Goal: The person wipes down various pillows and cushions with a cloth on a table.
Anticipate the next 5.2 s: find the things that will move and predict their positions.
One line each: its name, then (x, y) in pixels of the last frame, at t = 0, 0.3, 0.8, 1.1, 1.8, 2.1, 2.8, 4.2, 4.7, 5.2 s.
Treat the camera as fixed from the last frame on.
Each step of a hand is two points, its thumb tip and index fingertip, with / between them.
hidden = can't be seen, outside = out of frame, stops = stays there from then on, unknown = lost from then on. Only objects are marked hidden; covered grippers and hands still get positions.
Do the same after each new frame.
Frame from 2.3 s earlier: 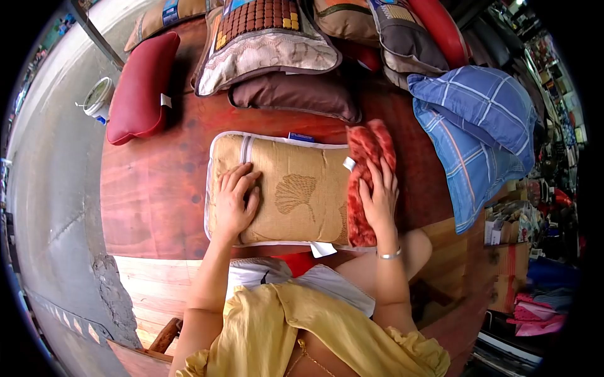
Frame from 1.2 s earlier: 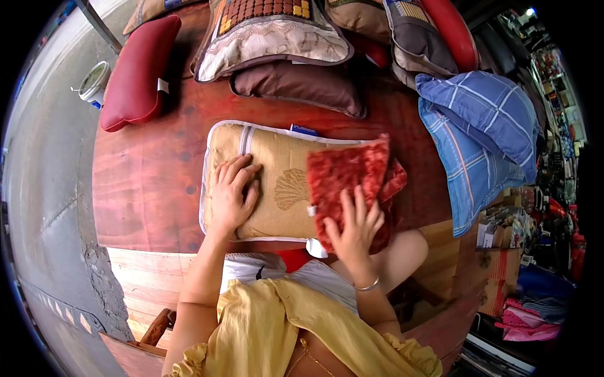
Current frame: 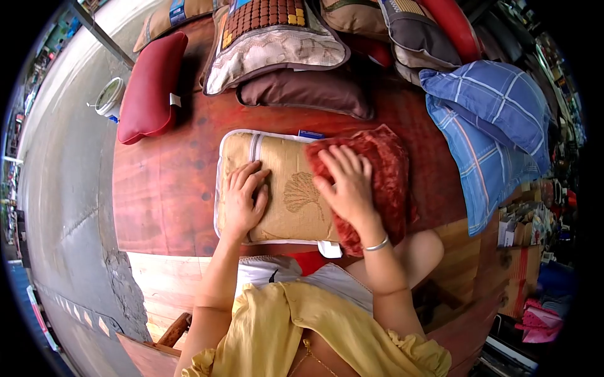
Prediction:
red fuzzy cloth: (366, 188) (387, 185) (314, 177) (350, 174) (344, 170) (350, 204) (377, 185) (341, 174) (336, 200) (324, 189)
tan pillow with leaf pattern: hidden hidden (308, 194) (306, 191) (297, 200) (300, 193) (304, 197) (305, 197) (308, 198) (312, 200)
right hand: (314, 180)/(324, 152) (373, 189)/(387, 175) (266, 195)/(270, 184) (332, 177)/(349, 151) (339, 173)/(342, 157) (334, 235)/(339, 217) (377, 191)/(386, 174) (323, 172)/(330, 152) (323, 228)/(330, 204) (400, 144)/(404, 125)

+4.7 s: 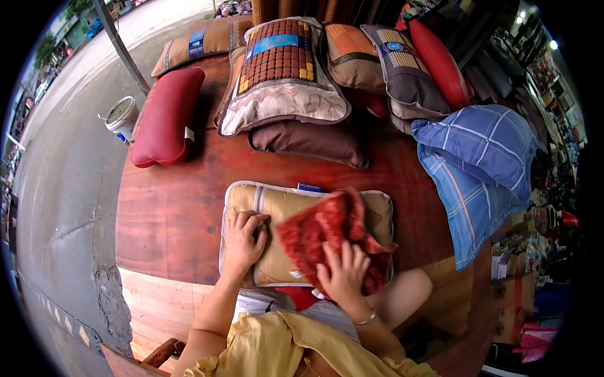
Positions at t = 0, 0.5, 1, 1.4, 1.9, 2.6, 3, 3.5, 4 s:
red fuzzy cloth: (332, 240) (321, 230) stops
blue pillow with white grid pattern: (483, 143) (483, 143) (499, 153) (468, 220) (462, 237) (452, 230) (459, 238) (447, 245) (453, 251)
left hand: (262, 230)/(264, 217) (261, 229)/(260, 218) (262, 228)/(262, 218) (260, 228)/(261, 218) (258, 228)/(259, 219) (259, 229)/(259, 218) (253, 228)/(255, 217) (238, 227)/(243, 214) (236, 226)/(243, 215)
right hand: (319, 265)/(326, 244) (390, 192)/(395, 174) (509, 180)/(505, 175) (469, 321)/(463, 305) (445, 329)/(438, 318) (495, 270)/(503, 257) (490, 285)/(492, 266) (493, 275)/(497, 264) (491, 294)/(489, 287)

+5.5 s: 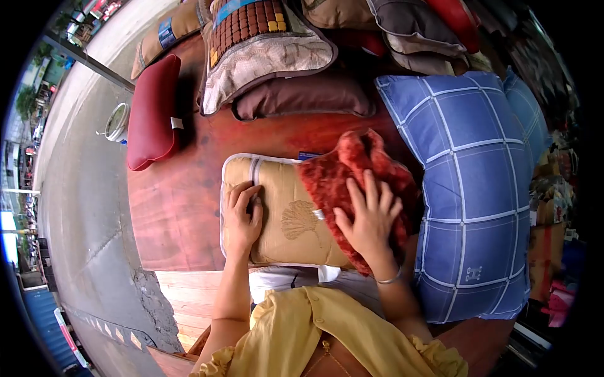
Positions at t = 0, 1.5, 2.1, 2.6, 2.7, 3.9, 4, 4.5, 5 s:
red fuzzy cloth: (361, 196) (338, 146) (357, 134) (337, 129) (312, 149) (316, 158) (353, 143) (268, 182) (308, 153)
tan pillow with leaf pattern: (307, 212) (281, 201) (279, 188) (282, 179) (283, 184) (299, 186) (303, 186) (312, 174) (302, 181)
left hand: (255, 200)/(256, 188) (231, 198)/(220, 185) (191, 181)/(176, 173) (222, 208)/(207, 190) (227, 209)/(212, 194) (235, 210)/(222, 208) (237, 210)/(224, 207) (238, 212)/(228, 199) (240, 207)/(226, 202)
right hand: (337, 209)/(352, 181) (332, 137)/(338, 124) (351, 105)/(351, 105) (342, 104)/(341, 102) (268, 151)/(267, 151) (313, 157)/(307, 148) (352, 139)/(349, 125) (261, 198)/(251, 189) (291, 176)/(288, 165)

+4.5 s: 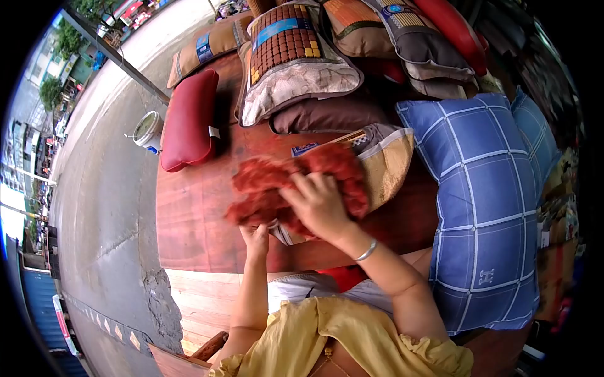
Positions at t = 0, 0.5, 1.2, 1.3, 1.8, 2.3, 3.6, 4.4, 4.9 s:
red fuzzy cloth: (300, 188) (336, 164) (365, 146) (327, 161) (371, 143) (288, 189) (379, 141) (371, 146) (280, 198)
right hand: (293, 201)/(285, 191) (322, 182)/(319, 173) (355, 158)/(356, 144) (319, 184)/(314, 169) (371, 154)/(369, 137) (288, 214)/(281, 201) (384, 147)/(388, 132) (373, 156)/(376, 133) (281, 219)/(274, 197)

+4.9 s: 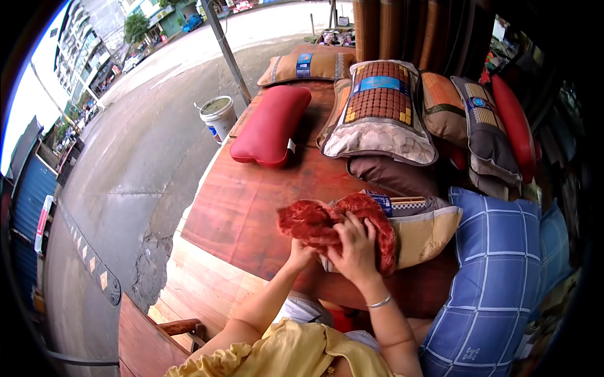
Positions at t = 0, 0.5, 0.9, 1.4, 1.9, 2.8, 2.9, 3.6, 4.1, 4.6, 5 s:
red fuzzy cloth: (338, 229) (422, 211) (349, 222) (432, 212) (393, 221) (382, 219) (355, 222) (411, 214) (350, 222) (399, 216) (345, 224)
tan pillow with leaf pattern: (389, 236) (380, 238) (384, 237) (378, 240) (370, 244) (369, 245) (372, 245) (367, 244) (373, 243) (367, 244) (376, 243)
left hand: (323, 240)/(322, 228) (325, 235)/(318, 227) (322, 238)/(317, 224) (314, 236)/(306, 228) (323, 229)/(319, 214) (315, 232)/(311, 225) (314, 233)/(310, 224) (313, 233)/(310, 226) (312, 236)/(306, 224) stops
right hand: (329, 246)/(335, 226) (419, 222)/(432, 210) (345, 234)/(354, 213) (434, 219)/(445, 214) (373, 241)/(387, 229) (364, 234)/(377, 222) (339, 240)/(352, 224) (405, 227)/(420, 216) (347, 242)/(356, 219) (384, 236)/(398, 221) (336, 249)/(345, 225)

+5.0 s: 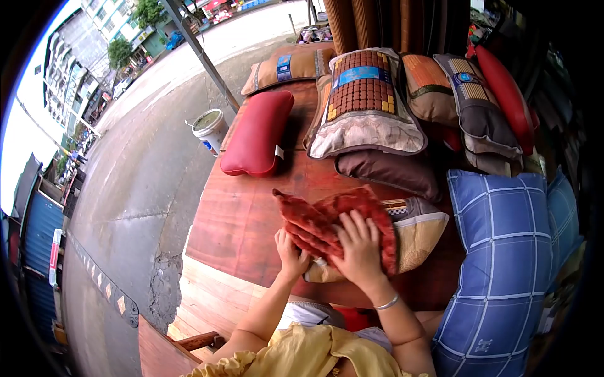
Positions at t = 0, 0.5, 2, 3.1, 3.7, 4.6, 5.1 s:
red fuzzy cloth: (337, 226) (392, 213) (343, 226) (387, 218) (325, 237) (330, 234) (397, 218)
right hand: (331, 252)/(336, 227) (378, 236)/(391, 217) (340, 253)/(344, 229) (391, 242)/(396, 215) (320, 259)/(316, 233) (325, 262)/(325, 234) (391, 244)/(400, 223)

